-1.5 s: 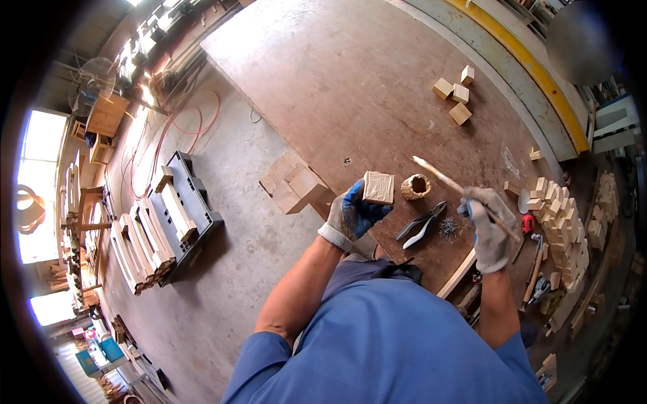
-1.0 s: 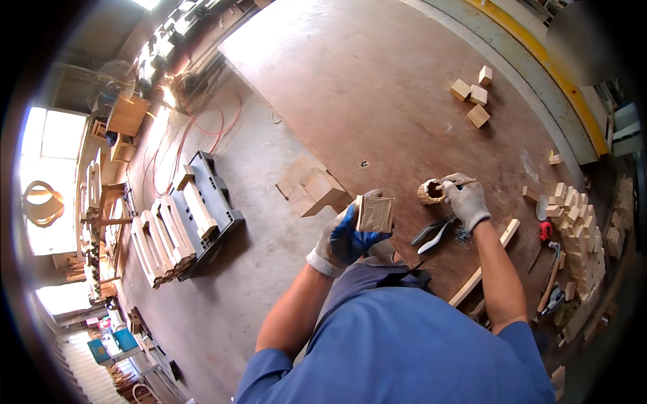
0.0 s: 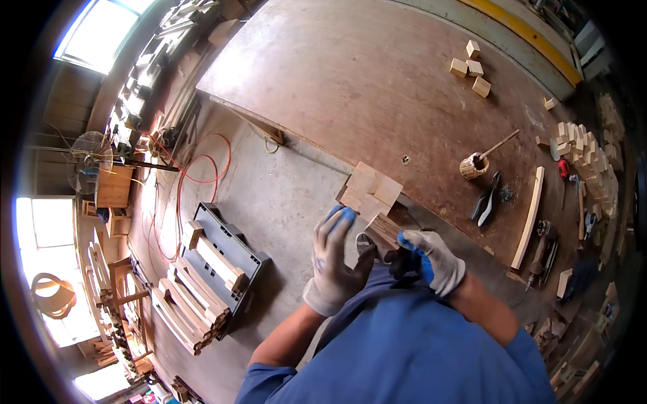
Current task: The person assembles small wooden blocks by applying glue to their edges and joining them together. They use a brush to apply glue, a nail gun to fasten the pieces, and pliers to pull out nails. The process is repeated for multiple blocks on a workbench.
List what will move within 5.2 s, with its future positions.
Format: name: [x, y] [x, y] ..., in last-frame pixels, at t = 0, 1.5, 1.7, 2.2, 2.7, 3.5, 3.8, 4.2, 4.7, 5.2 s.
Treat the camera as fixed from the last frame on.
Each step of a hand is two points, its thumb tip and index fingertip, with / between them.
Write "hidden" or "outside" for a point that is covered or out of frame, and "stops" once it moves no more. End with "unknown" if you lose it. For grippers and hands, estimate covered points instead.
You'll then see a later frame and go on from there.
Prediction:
small square wooden block: [361, 205] [372, 202] stops
gray and red pneumatic nail gun: [543, 252] [543, 252] [543, 252] [543, 252] [545, 246] [546, 243] [537, 231] [477, 231] [445, 232] [447, 220]
left hand: [374, 249]/[357, 216] [364, 211]/[386, 179] stops
right hand: [405, 232]/[391, 247] [375, 230]/[398, 191] [378, 230]/[397, 190] [419, 239]/[434, 210] [528, 248]/[543, 240] [537, 255]/[548, 247] [526, 248]/[530, 241] [460, 251]/[461, 235] [431, 264]/[432, 249] [424, 249]/[427, 239]

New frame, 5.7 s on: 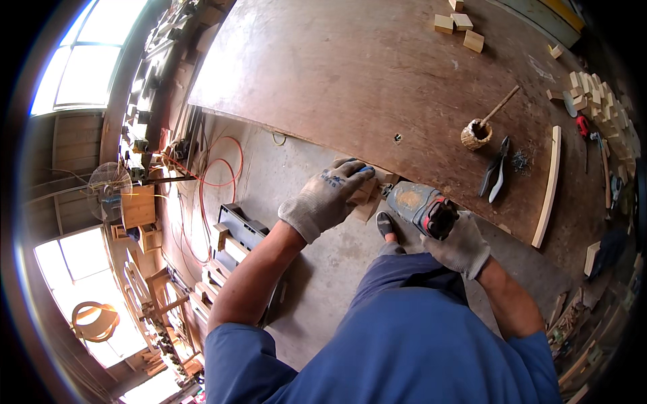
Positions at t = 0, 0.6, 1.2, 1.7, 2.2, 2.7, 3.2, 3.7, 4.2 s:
small square wooden block: [364, 191] [363, 190] [363, 190] [363, 191] [361, 193] [356, 188] [357, 204] stops
gray and red pneumatic nail gun: [423, 211] [422, 221] [411, 228] [417, 231] [442, 239] [452, 252] [448, 253] [422, 254] [413, 240]
left hand: [357, 200]/[372, 170] [356, 199]/[371, 170] [357, 199]/[372, 171] [356, 199]/[373, 171] [354, 198]/[371, 170] [376, 213]/[329, 168] [336, 207]/[326, 158] [350, 202]/[347, 188] [352, 208]/[349, 199]
right hand: [414, 238]/[422, 222] [424, 246]/[423, 233] [419, 252]/[419, 235] [426, 257]/[422, 238] [444, 254]/[445, 243] [455, 255]/[452, 246] [460, 257]/[449, 245] [450, 253]/[442, 245] [445, 237]/[444, 231]

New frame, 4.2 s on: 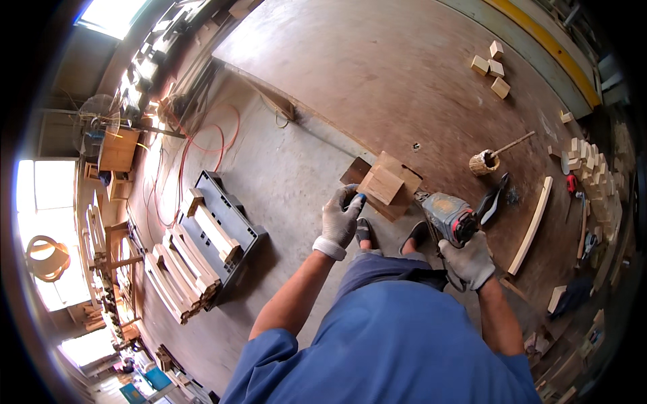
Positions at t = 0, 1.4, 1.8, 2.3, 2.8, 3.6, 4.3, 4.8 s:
gray and red pneumatic nail gun: [447, 222] [459, 231] [459, 240] [440, 232] [442, 226] [469, 226] [443, 215] [445, 214]
left hand: [360, 197]/[357, 189] [389, 165]/[395, 147] [394, 183]/[407, 165] [368, 195]/[393, 169] unknown
right hand: [445, 242]/[444, 237] [458, 253]/[459, 233] [454, 261]/[453, 242] [433, 254]/[432, 244] [432, 250]/[433, 238] [462, 243]/[459, 234] [437, 238]/[438, 236] [437, 238]/[437, 234]

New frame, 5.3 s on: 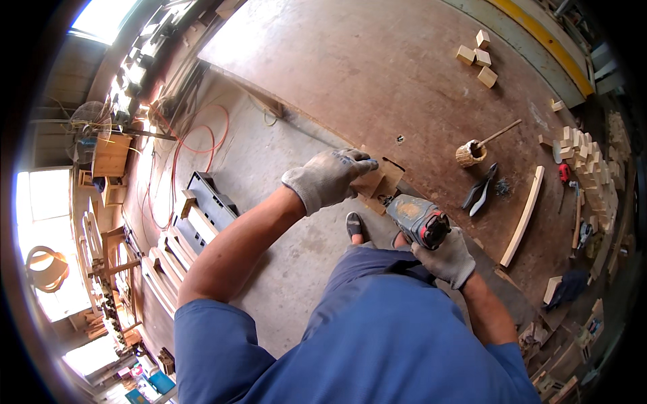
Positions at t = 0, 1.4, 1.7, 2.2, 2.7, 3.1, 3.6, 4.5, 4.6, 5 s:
small square wooden block: [368, 182] [361, 178] [373, 179] [384, 175] [395, 178] [398, 182] [392, 186] [405, 204] [404, 204] [395, 197]
gray and red pneumatic nail gun: [418, 223] [519, 215] [509, 212] [502, 216] stops
pliers with black and white handles: [481, 189] [481, 189] [481, 189] [478, 186] [436, 227] [361, 234] [344, 226] [364, 211] [365, 211] [360, 209]
left hand: [350, 193]/[374, 164] [356, 199]/[347, 146] [373, 215]/[329, 181] [389, 205]/[342, 179] [395, 209]/[354, 181] [396, 214]/[355, 181] [369, 209]/[372, 146] [378, 216]/[389, 164] [378, 215]/[388, 163] [371, 207]/[381, 152]
right hand: [413, 247]/[414, 237] [512, 224]/[521, 220] [504, 217]/[523, 204] [471, 190]/[495, 194] [488, 236]/[471, 223] [428, 274]/[426, 254] [406, 275]/[405, 258] [408, 264]/[410, 250] [408, 263]/[410, 249] [404, 261]/[406, 244]

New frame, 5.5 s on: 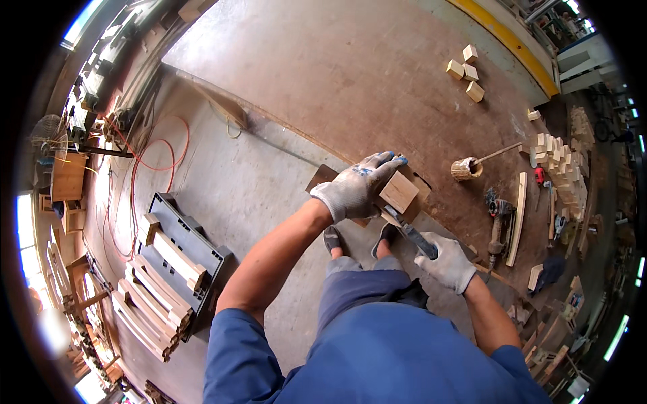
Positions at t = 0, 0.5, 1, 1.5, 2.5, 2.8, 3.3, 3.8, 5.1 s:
small square wooden block: [399, 192] [408, 181] [411, 177] [412, 177] [411, 176] [410, 175] [407, 176] [402, 177] [394, 171]
wooden post with square block end: [393, 198] [384, 186] stops
pliers with black and white handles: [411, 233] [413, 233] [418, 231] [396, 264] [407, 243] [390, 246] [394, 245] [396, 243] [486, 216]
left hand: [381, 213]/[403, 162] [388, 207]/[374, 151] [385, 204]/[361, 173] [386, 198]/[369, 176] [387, 200]/[369, 178] [387, 201]/[369, 178] [386, 198]/[368, 179] stops
right hand: [420, 259]/[417, 240] [421, 254]/[424, 226] [424, 251]/[430, 218] [418, 263]/[418, 234] [415, 258]/[422, 223] [402, 268]/[411, 232] [404, 269]/[414, 236] [404, 265]/[416, 231] [481, 212]/[483, 216]

